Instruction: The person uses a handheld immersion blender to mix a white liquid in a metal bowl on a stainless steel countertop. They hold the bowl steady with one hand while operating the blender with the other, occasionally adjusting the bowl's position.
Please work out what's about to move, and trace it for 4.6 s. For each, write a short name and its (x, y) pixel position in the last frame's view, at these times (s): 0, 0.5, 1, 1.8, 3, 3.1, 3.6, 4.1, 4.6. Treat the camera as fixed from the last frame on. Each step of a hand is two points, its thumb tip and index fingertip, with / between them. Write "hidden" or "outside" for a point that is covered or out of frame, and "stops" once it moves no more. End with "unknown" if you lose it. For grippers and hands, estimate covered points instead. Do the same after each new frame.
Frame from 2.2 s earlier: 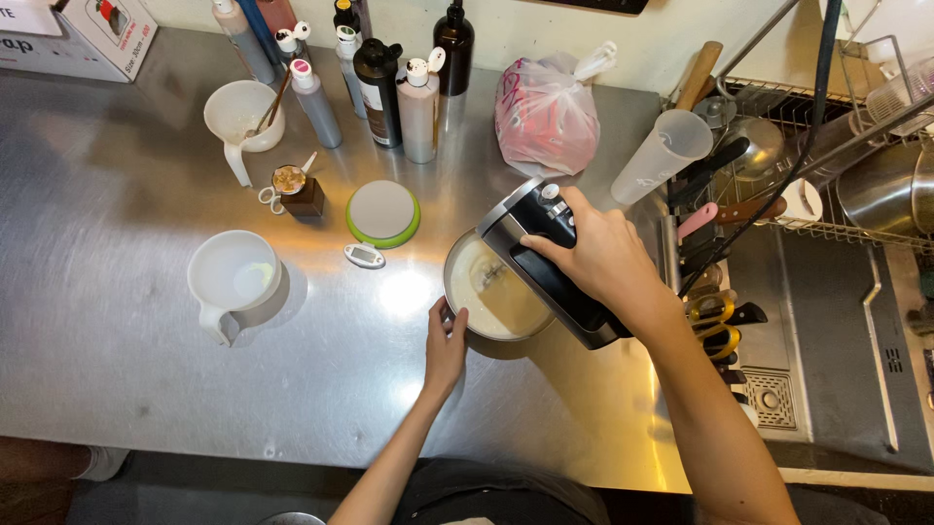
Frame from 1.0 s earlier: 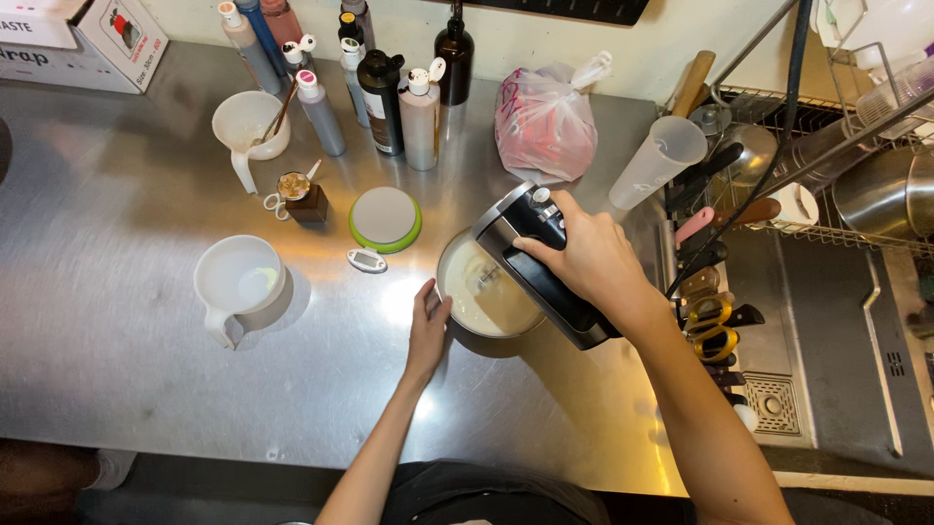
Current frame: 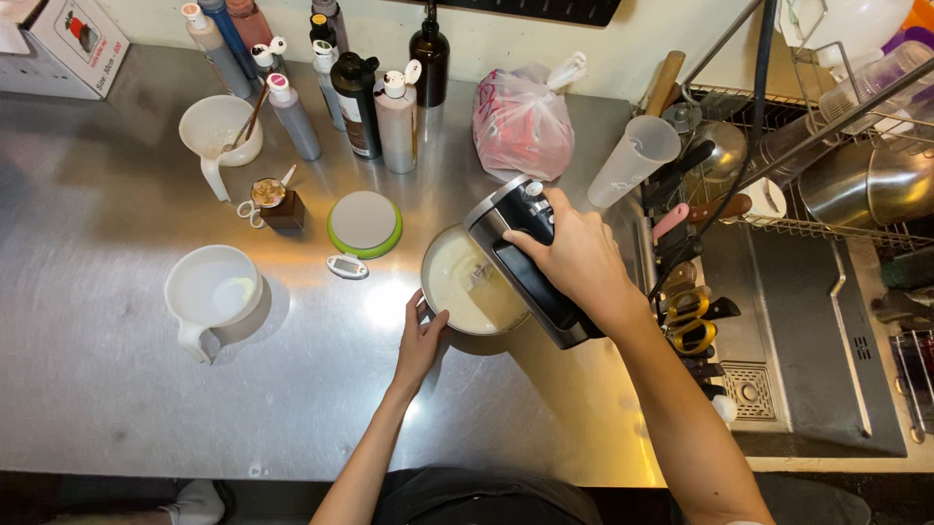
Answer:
black and silver electric hand mixer: (534, 261) (524, 272) (524, 271) (533, 262) (520, 266) (522, 265) (511, 266) (504, 270) (503, 271)
left hand: (443, 314)/(425, 289) (450, 311)/(430, 286) (453, 315)/(428, 292) (438, 297)/(426, 278) (427, 278)/(410, 259) (433, 292)/(409, 275) (453, 328)/(421, 297) (455, 334)/(421, 313) (441, 328)/(418, 303)
right hand: (508, 237)/(542, 197) (493, 245)/(524, 205) (498, 244)/(525, 200) (507, 237)/(540, 198) (497, 241)/(527, 202) (497, 240)/(527, 200) (486, 244)/(518, 204) (479, 250)/(512, 206) (478, 252)/(510, 207)

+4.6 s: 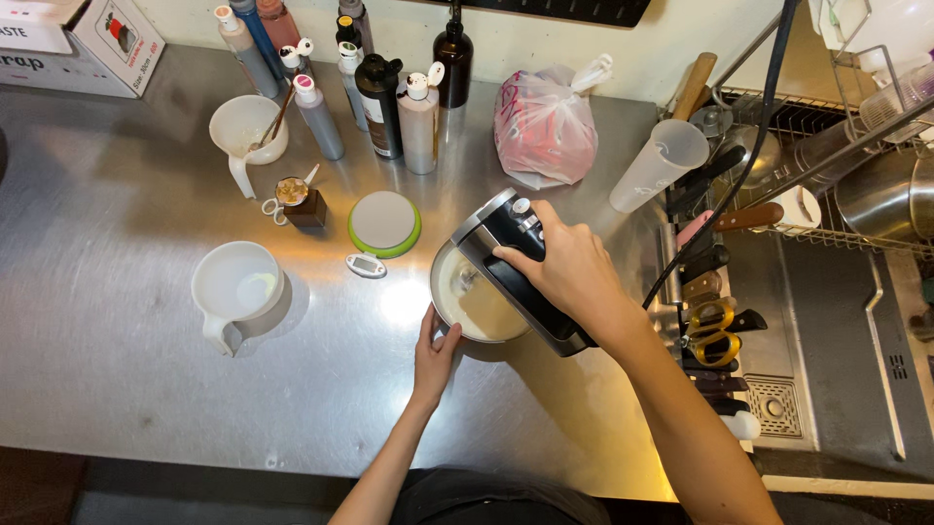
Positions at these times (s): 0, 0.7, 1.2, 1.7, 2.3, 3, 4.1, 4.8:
black and silver electric hand mixer: (522, 271) (572, 251) (568, 249) (560, 257) (562, 260) (556, 255) (549, 266) (543, 259)
metal mixing bowl: (485, 289) (513, 253) (509, 265) (506, 267) (507, 267) (505, 270) (503, 277) (500, 280)
left hand: (457, 326)/(435, 300) (491, 289)/(454, 270) (466, 291)/(455, 270) (466, 288)/(455, 267) (468, 287)/(457, 268) (449, 259)/(439, 244) (458, 287)/(449, 277) (468, 305)/(449, 277)
right hand: (499, 251)/(532, 206) (547, 219)/(587, 189) (543, 222)/(577, 193) (529, 229)/(563, 200) (530, 230)/(562, 190) (531, 226)/(564, 186) (521, 243)/(552, 200) (517, 236)/(547, 195)

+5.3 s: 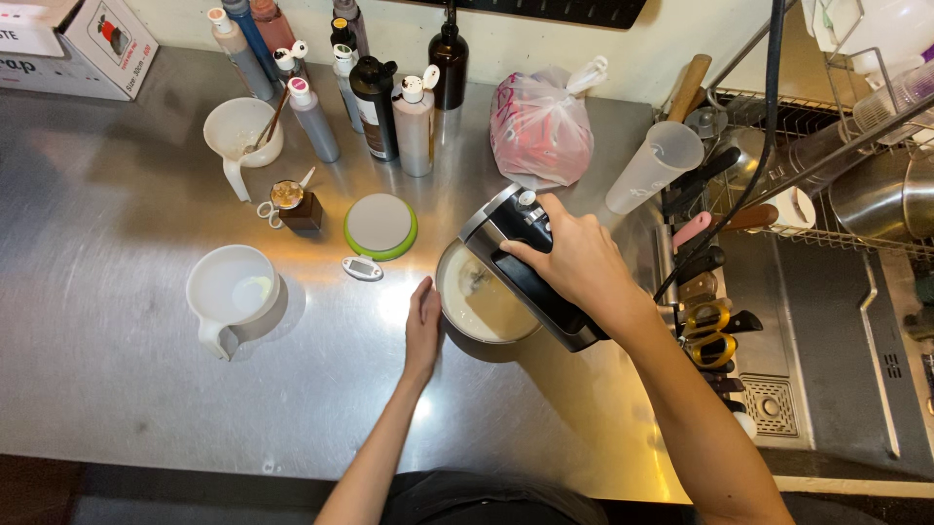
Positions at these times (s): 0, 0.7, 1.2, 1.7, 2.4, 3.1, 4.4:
black and silver electric hand mixer: (531, 267) (532, 270) (540, 271) (547, 272) (536, 272) (548, 285) (533, 266)
left hand: (439, 297)/(432, 281) (440, 297)/(437, 279) (467, 321)/(444, 299) (469, 319)/(447, 297) (465, 315)/(446, 293) (446, 295)/(441, 283) (476, 326)/(440, 300)
right hand: (504, 245)/(535, 203) (504, 250)/(533, 206) (518, 247)/(550, 205) (521, 247)/(557, 208) (514, 248)/(543, 206) (516, 262)/(547, 223) (509, 244)/(538, 202)

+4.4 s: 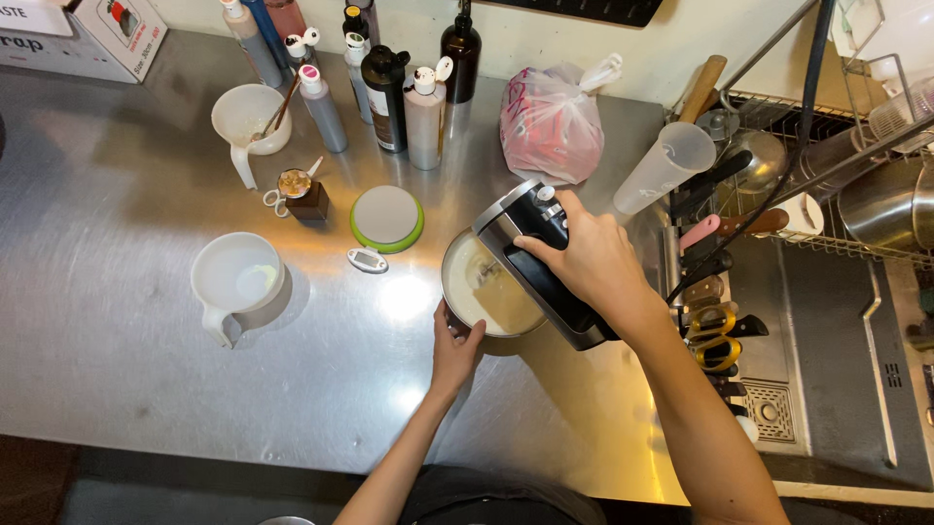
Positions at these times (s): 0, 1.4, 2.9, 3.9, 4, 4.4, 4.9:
black and silver electric hand mixer: (544, 264) (532, 268) (549, 288) (551, 270) (546, 269) (541, 261) (525, 262)
left hand: (481, 323)/(445, 296) (465, 327)/(433, 294) (466, 326)/(441, 295) (468, 314)/(447, 284) stops
right hand: (521, 241)/(551, 200) (506, 247)/(540, 203) (517, 270)/(544, 219) (527, 244)/(556, 205) (523, 244)/(552, 205) (518, 229)/(554, 187) (502, 232)/(543, 191)

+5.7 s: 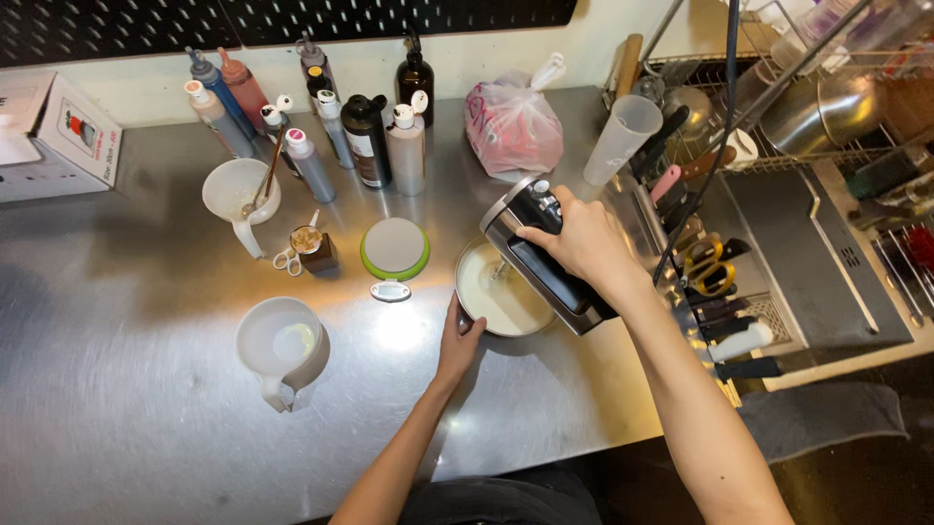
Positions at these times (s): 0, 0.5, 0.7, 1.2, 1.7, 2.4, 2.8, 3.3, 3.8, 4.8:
black and silver electric hand mixer: (547, 255) (555, 254) (550, 256) (565, 251) (563, 250) (563, 231) (524, 244) (507, 257) (526, 259) (548, 241)
clear plastic cup: (822, 25) (822, 25) (822, 25) (822, 25) (822, 25) (822, 25) (822, 25) outside (774, 210) (621, 247)
left hand: (483, 320)/(457, 288) (457, 297)/(443, 281) (476, 324)/(445, 309) (471, 311)/(453, 292) (493, 293)/(472, 278) (535, 228)/(558, 229) (512, 231)/(528, 230) (508, 228)/(518, 224) (510, 247)/(519, 244) (522, 238)/(541, 236)
right hand: (520, 232)/(559, 207) (525, 237)/(549, 199) (524, 242)/(540, 198) (539, 238)/(555, 197) (539, 234)/(564, 200) (603, 240)/(631, 199) outside outside (727, 250)/(822, 196) (575, 240)/(613, 188)

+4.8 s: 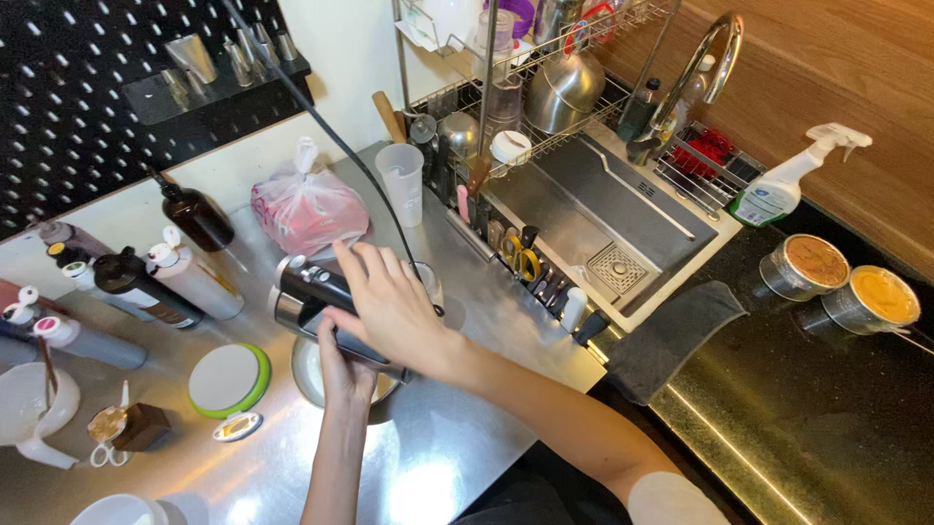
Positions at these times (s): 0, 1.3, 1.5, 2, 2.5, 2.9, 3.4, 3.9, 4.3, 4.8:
black and silver electric hand mixer: (336, 314) (352, 340) (338, 345) (337, 339) (337, 337) (317, 343) (309, 350) (309, 353) (309, 350) (299, 353)
left hand: (327, 316)/(352, 302) (326, 406)/(312, 402) (363, 408)/(338, 410) (338, 406)/(314, 407) (320, 408)/(313, 403) (346, 418)/(310, 408) (326, 416)/(305, 416) (316, 415)/(292, 386) (350, 418)/(304, 417) (291, 425)/(272, 418)
right hand: (330, 312)/(337, 252) (312, 332)/(319, 285) (301, 337)/(307, 286) (304, 331)/(312, 282) (303, 331)/(309, 280) (287, 336)/(288, 288) (277, 346)/(277, 298) (276, 352)/(272, 304) (274, 348)/(273, 301) (264, 349)/(266, 297)

